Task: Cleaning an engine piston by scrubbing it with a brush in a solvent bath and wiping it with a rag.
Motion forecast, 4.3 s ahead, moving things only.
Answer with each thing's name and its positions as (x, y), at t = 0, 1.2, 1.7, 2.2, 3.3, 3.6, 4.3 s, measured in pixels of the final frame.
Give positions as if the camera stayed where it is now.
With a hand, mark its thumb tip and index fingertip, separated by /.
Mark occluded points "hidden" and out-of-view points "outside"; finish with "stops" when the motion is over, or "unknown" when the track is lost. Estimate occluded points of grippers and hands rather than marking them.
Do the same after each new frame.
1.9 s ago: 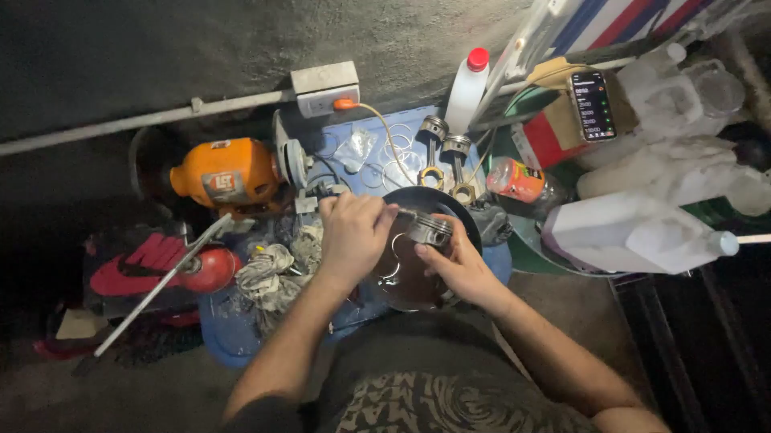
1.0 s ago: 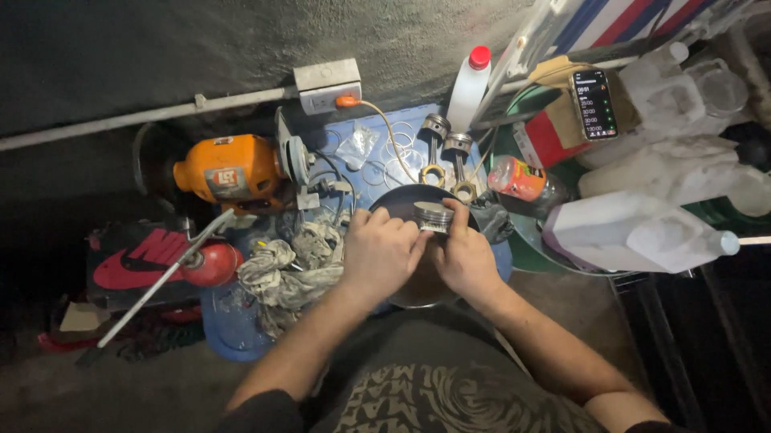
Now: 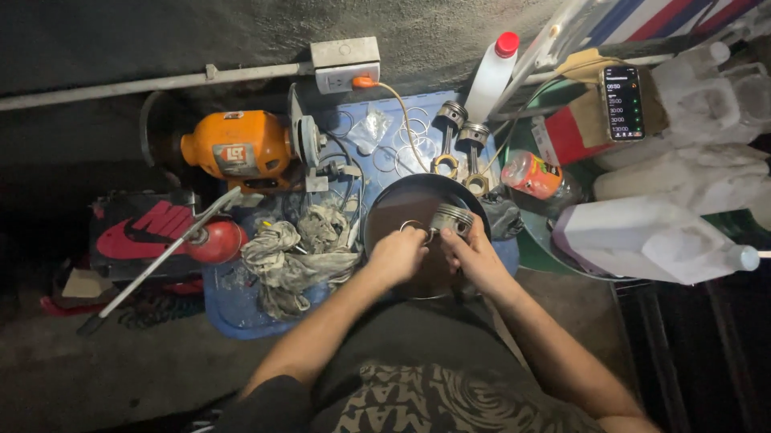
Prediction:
red-handled screwdriver: hidden (365, 283) (365, 283) hidden (369, 227) (372, 223) (389, 186)
left hand: (425, 251)/(420, 245) (352, 242)/(353, 241) (364, 262)/(355, 250) (356, 259)/(347, 261) (360, 240)/(363, 228) (364, 235)/(369, 220) (347, 148)/(369, 175)
right hand: (446, 231)/(451, 218) (438, 229)/(433, 228) (452, 235)/(435, 225) (450, 233)/(436, 215) (459, 233)/(446, 210) (449, 226)/(438, 216) (447, 219)/(437, 221)

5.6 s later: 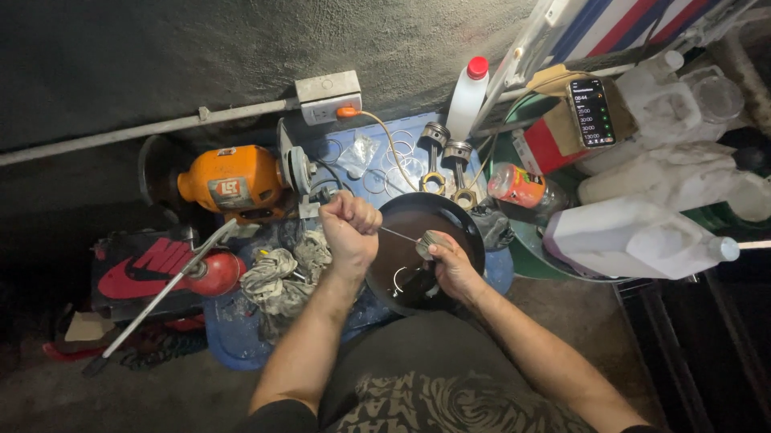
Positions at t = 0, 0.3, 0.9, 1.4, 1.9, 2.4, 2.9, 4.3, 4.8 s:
metal piston with connecting rod: (431, 245) (436, 247) (435, 253) (435, 257) (436, 260) (441, 255) (439, 256) (440, 258) (447, 271)
red-handled screwdriver: (376, 225) (394, 229) (392, 233) (390, 244) (401, 273) (412, 265) (416, 245) (354, 248) (347, 229)
left hand: (339, 199)/(345, 218) (362, 204)/(366, 224) (354, 201)/(362, 221) (389, 237)/(401, 246) (403, 266)/(395, 269) (402, 247)/(395, 258) (409, 268)/(399, 276) (296, 236)/(313, 254) (289, 210)/(308, 215)
right hand: (427, 247)/(428, 233) (432, 241)/(434, 234) (441, 251)/(434, 236) (438, 256)/(431, 236) (436, 260)/(434, 244) (442, 248)/(439, 238) (444, 258)/(433, 241) (437, 253)/(436, 239) (448, 240)/(427, 254)

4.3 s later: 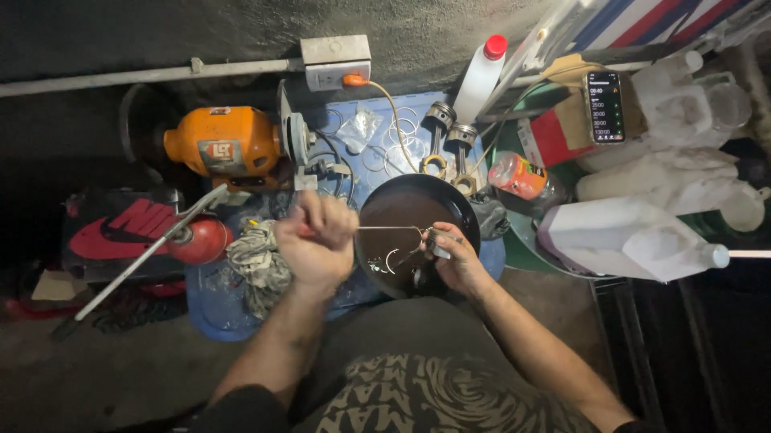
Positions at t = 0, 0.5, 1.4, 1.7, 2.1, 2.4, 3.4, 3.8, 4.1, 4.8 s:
metal piston with connecting rod: (437, 244) (444, 257) (446, 245) (443, 222) (445, 224) (449, 225) (427, 225) stops
red-handled screwdriver: (355, 227) (346, 207) (312, 212) (281, 200) (318, 218) (343, 231) stops
left hand: (297, 210)/(313, 230) (287, 182)/(308, 189) (297, 185)/(291, 188) (293, 195)/(280, 189) (363, 232)/(352, 217) (409, 252)/(407, 245) (334, 241)/(326, 238) (400, 248)/(396, 249) (420, 266)/(410, 261) (422, 265)/(409, 241)
right hand: (436, 238)/(435, 224) (448, 227)/(426, 239) (448, 217)/(438, 225) (422, 220)/(445, 208) (423, 225)/(448, 210) (429, 228)/(452, 210) (415, 222)/(434, 210) (419, 248)/(443, 251) (421, 241)/(435, 248) (419, 232)/(425, 241)

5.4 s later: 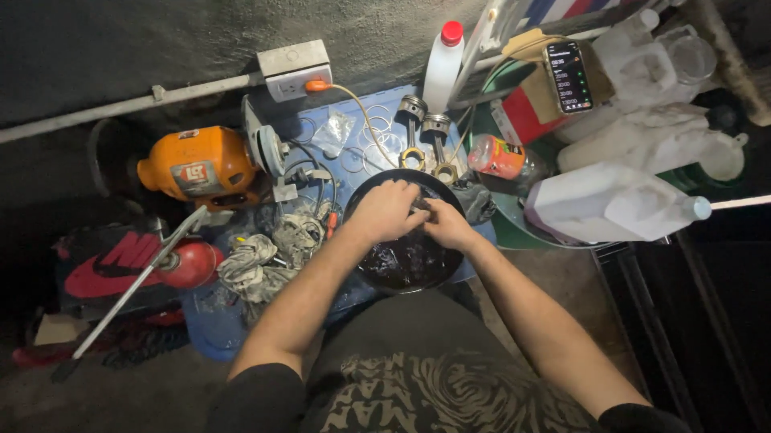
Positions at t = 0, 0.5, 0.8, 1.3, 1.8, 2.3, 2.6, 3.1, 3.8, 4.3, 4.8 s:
metal piston with connecting rod: (420, 207) (417, 207) (423, 206) (423, 225) (435, 218) (429, 223) (413, 235) (399, 242) (382, 217) (389, 223) (397, 230)
stained grey-white rag: (247, 263) (247, 263) (247, 263) (247, 263) (247, 263) (247, 263) (247, 263) (257, 259) (318, 238) (407, 222) (398, 241)
left hand: (427, 215)/(411, 202) (424, 212)/(402, 213) (415, 205)/(408, 205) (408, 247)/(412, 218) (407, 244)/(399, 226) (399, 249)/(394, 228) (397, 253)/(390, 229) (251, 263)/(245, 258) (305, 236)/(300, 218) (404, 207)/(401, 196) (405, 261)/(389, 224)
right hand: (415, 221)/(413, 209) (414, 226)/(414, 204) (417, 216)/(423, 213) (413, 229)/(413, 220) (418, 231)/(440, 201) (409, 232)/(424, 212) (413, 244)/(418, 229) (408, 244)/(425, 242) (387, 241)/(386, 246) (417, 247)/(394, 240) (411, 263)/(413, 279)

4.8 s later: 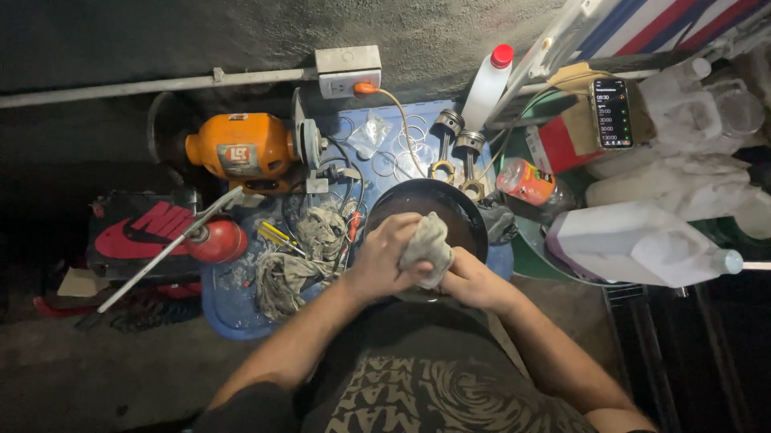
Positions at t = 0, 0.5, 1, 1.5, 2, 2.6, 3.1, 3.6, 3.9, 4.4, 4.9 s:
metal piston with connecting rod: (424, 237) (431, 245) (436, 221) (447, 217) (447, 217) (447, 217) (446, 214) (449, 204) hidden hidden hidden
stained grey-white rag: (426, 248) (398, 220) (356, 203) (371, 213) (460, 207) (452, 160) (447, 166) (440, 178) (432, 200) (412, 200) (426, 231)
left hand: (432, 267)/(421, 230) (388, 214)/(387, 206) (337, 174)/(337, 160) (353, 219)/(342, 193) (472, 246)/(455, 178) (443, 158)/(438, 107) (419, 138)/(437, 103) (423, 174)/(427, 146) (441, 232)/(433, 178) (424, 187)/(415, 178) (432, 221)/(435, 201)
right hand: (434, 271)/(434, 287) (432, 244)/(426, 267) (442, 235)/(436, 261) (447, 243)/(438, 253) (471, 236)/(449, 248) (517, 184)/(458, 177) (461, 206)/(434, 202) (425, 222)/(416, 217) (426, 247)/(419, 240) (424, 250)/(419, 217) (418, 224)/(408, 225)

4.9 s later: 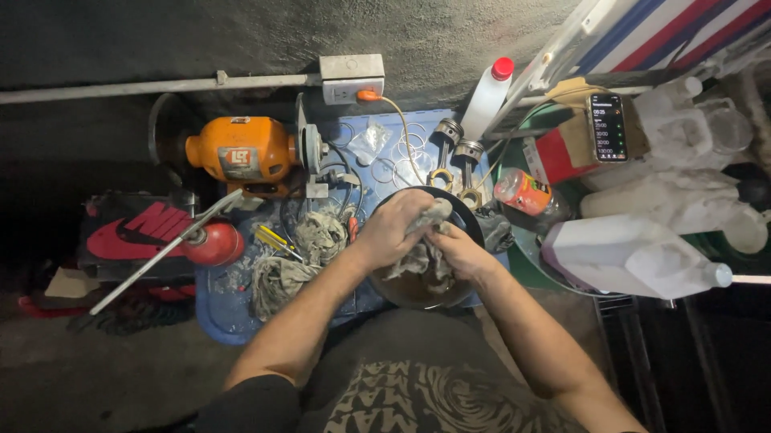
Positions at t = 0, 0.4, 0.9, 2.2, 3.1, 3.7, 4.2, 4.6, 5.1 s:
metal piston with connecting rod: hidden hidden (439, 221) (437, 227) hidden hidden (440, 252) (432, 245) (440, 243)
stained grey-white rag: (426, 236) (422, 236) (432, 262) (464, 207) (444, 235) (442, 246) (479, 234) (493, 229) (474, 235)
left hand: (432, 226)/(436, 206) (420, 198)/(437, 211) (423, 224)/(442, 216) (452, 255)/(454, 229) (454, 263)/(453, 261) (452, 272)/(449, 273) (448, 291)/(440, 247) (455, 272)/(441, 213) (450, 272)/(441, 222)
right hand: (419, 228)/(408, 230) (427, 258)/(417, 262) (448, 233)/(424, 229) (474, 240)/(477, 207) (443, 257)/(431, 220) (444, 254)/(442, 245) (507, 233)/(481, 230) (510, 217)/(510, 187) (465, 262)/(481, 205)

